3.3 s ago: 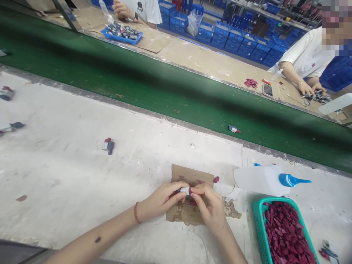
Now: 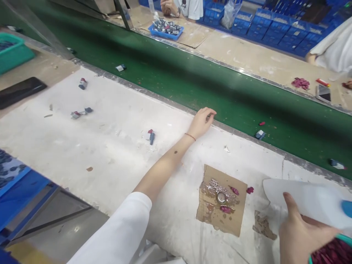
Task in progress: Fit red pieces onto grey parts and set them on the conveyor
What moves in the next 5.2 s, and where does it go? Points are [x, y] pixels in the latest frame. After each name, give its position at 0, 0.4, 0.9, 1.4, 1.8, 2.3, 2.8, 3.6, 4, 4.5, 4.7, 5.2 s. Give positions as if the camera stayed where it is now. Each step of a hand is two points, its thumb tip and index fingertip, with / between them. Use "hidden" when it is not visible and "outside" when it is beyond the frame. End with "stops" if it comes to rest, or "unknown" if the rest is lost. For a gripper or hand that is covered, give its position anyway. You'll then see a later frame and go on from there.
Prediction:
white glue bottle with blue nozzle: [311, 203] [318, 176] [312, 177] stops
grey plastic part: [260, 134] [260, 134] [260, 134] [261, 138] [247, 143] [250, 152] [249, 154] [225, 179] [220, 179] [220, 183] [223, 188] [222, 190]
small red piece: hidden hidden hidden hidden hidden hidden hidden [261, 219] [228, 203] [234, 204] [240, 202] [233, 195]
left hand: [212, 115]/[216, 116] [211, 115]/[215, 117] [214, 119]/[217, 121] [242, 135]/[241, 139] [254, 149]/[253, 147] [255, 157]/[252, 155] [252, 158]/[249, 155] [225, 182]/[226, 181] [221, 183]/[222, 180] [222, 188]/[225, 185] [222, 192]/[226, 191] [222, 194]/[226, 194]
right hand: [285, 187]/[343, 195] [294, 169]/[338, 176] [265, 147]/[268, 141] [263, 139]/[260, 137] [267, 169]/[261, 166] outside [323, 251]/[314, 246] [264, 217]/[258, 215] [231, 204]/[225, 207] [239, 202]/[234, 205] [245, 201]/[240, 202] [239, 194]/[234, 195]

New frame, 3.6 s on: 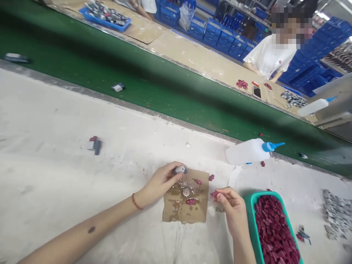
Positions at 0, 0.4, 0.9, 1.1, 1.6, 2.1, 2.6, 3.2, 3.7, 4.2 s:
green basket of red pieces: [274, 233] [274, 233] [274, 233] [274, 233] [274, 233] [274, 233] [274, 233] [277, 243] [257, 221] [253, 214]
grey plastic part: [181, 169] [176, 170] [175, 173] [178, 177] [177, 180] [177, 180] [183, 180] [171, 106] [182, 111] [198, 117]
grey plastic part: [118, 87] [118, 87] [118, 87] [118, 87] [118, 87] [118, 87] [118, 87] [118, 87] [199, 114] [190, 158]
small red piece: [215, 195] [184, 189] [188, 187] [192, 184] [187, 180] [183, 180] [191, 181] hidden hidden [198, 113]
left hand: [183, 172]/[186, 172] [180, 175]/[183, 172] [181, 179]/[186, 175] [182, 182]/[187, 181] [182, 185]/[187, 183] [183, 185]/[188, 186] [187, 181]/[192, 178] [176, 106]/[174, 103] [192, 113]/[193, 112] [186, 153]/[184, 151]
right hand: [217, 192]/[214, 193] [191, 191]/[186, 195] [197, 187]/[195, 191] [200, 184]/[199, 187] [195, 179]/[193, 182] [189, 180]/[189, 185] [198, 182]/[193, 181] [254, 223]/[248, 215] [242, 209]/[235, 201] [238, 194]/[232, 193]

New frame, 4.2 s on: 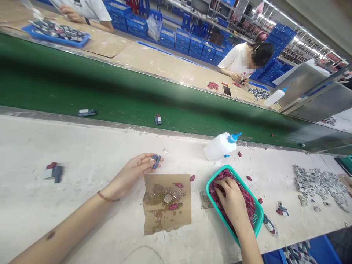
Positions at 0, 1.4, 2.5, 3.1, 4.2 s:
grey plastic part: [156, 161] [123, 182] [131, 189] [150, 172] [150, 117]
grey plastic part: [86, 113] [86, 113] [86, 113] [86, 113] [166, 142]
small red piece: hidden [142, 197] [141, 188] [158, 172] [149, 113]
left hand: [159, 158]/[159, 157] [155, 183]/[158, 173] [159, 190]/[157, 202] [158, 177]/[163, 170] [167, 135]/[173, 134]
right hand: [218, 186]/[214, 186] [166, 195]/[166, 204] [166, 190]/[164, 195] [209, 191]/[203, 188] [208, 193]/[203, 190]

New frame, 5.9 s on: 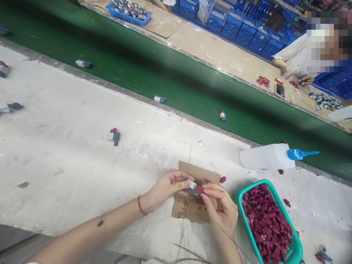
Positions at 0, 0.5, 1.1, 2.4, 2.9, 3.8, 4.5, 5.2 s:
grey plastic part: [190, 186] [191, 187] [188, 188] [236, 133] stops
grey plastic part: [159, 100] [159, 100] [159, 100] [213, 118] [200, 169] [190, 183] [191, 190] [192, 199]
small red piece: [199, 189] [198, 189] [196, 190] hidden [242, 136] stops
small red piece: hidden hidden hidden [272, 224] [207, 201] [205, 193] [198, 190] [202, 202]
left hand: [194, 184]/[194, 182] [195, 187]/[192, 182] [196, 191]/[192, 186] [206, 117]/[208, 118] [199, 172]/[196, 167] [193, 187]/[196, 178] [195, 185]/[195, 193] [197, 188]/[186, 205]
right hand: [204, 193]/[202, 192] [204, 194]/[196, 192] [199, 191]/[196, 191] [253, 209]/[247, 204] [204, 196]/[198, 202] [208, 191]/[206, 190] [201, 190]/[197, 192] [197, 199]/[191, 202]

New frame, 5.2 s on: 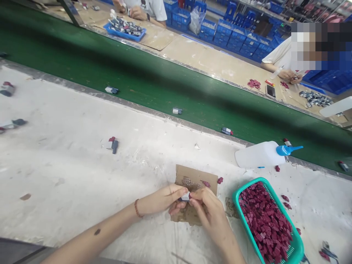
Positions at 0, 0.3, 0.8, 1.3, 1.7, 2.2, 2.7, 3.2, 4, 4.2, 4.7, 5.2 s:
grey plastic part: [185, 197] [191, 166] [193, 117] [200, 120] stops
grey plastic part: [177, 111] [177, 111] [177, 111] [207, 118] [190, 168] [179, 179] [178, 181] [183, 191] [183, 191] [188, 197] [182, 127] [197, 119]
grey plastic part: [112, 90] [112, 90] [112, 90] [112, 90] [112, 90] [112, 90] [112, 90] [112, 90] [112, 90] [112, 90] [112, 90] [212, 125]
small red piece: [190, 196] [194, 166] [188, 114] [194, 115] [204, 117] stops
small red piece: hidden hidden hidden [262, 211] [205, 201] [193, 192] [201, 191] [193, 191] [189, 191] [197, 197] [190, 126] [201, 117]
left hand: [192, 188]/[183, 206] [188, 165]/[187, 161] [187, 119]/[188, 109] [201, 121]/[205, 121] [190, 171]/[191, 166] [185, 182]/[183, 178] [186, 188]/[189, 176] [190, 194]/[196, 192] [189, 194]/[196, 193] [191, 200]/[196, 195] [179, 127]/[180, 122] [205, 128]/[209, 125]
right hand: [193, 199]/[188, 202] [245, 203]/[241, 198] [243, 204]/[237, 203] [257, 210]/[252, 204] [204, 196]/[201, 203] [196, 191]/[195, 200] [208, 186]/[204, 192] [201, 186]/[195, 193] [193, 187]/[190, 197] [200, 190]/[192, 199] [248, 202]/[241, 199] [254, 205]/[247, 195]

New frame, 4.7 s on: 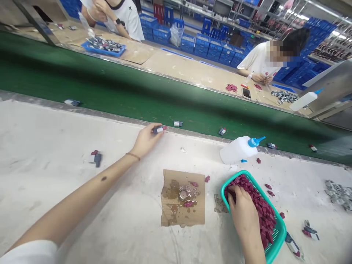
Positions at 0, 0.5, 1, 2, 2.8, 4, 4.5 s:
grey plastic part: [158, 130] [170, 121] stops
grey plastic part: [178, 124] [189, 126] [185, 150] [169, 184] [172, 193] [174, 140] [184, 125]
grey plastic part: [72, 103] [72, 103] [72, 103] [72, 103] [72, 103] [72, 103] [159, 121]
small red piece: [165, 128] [174, 119] stops
small red piece: hidden [235, 191] [212, 198] [185, 193] [179, 191] [180, 139] [184, 128]
left hand: [163, 132]/[163, 127] [188, 130]/[192, 127] [185, 147]/[186, 150] [170, 185]/[175, 188] [173, 194]/[178, 196] [176, 143]/[176, 138] [162, 121]/[162, 120]
right hand: [233, 193]/[227, 191] [236, 194]/[231, 187] [216, 197]/[212, 199] [183, 191]/[183, 198] [177, 186]/[177, 192] [233, 194]/[231, 197] [228, 196]/[224, 191]

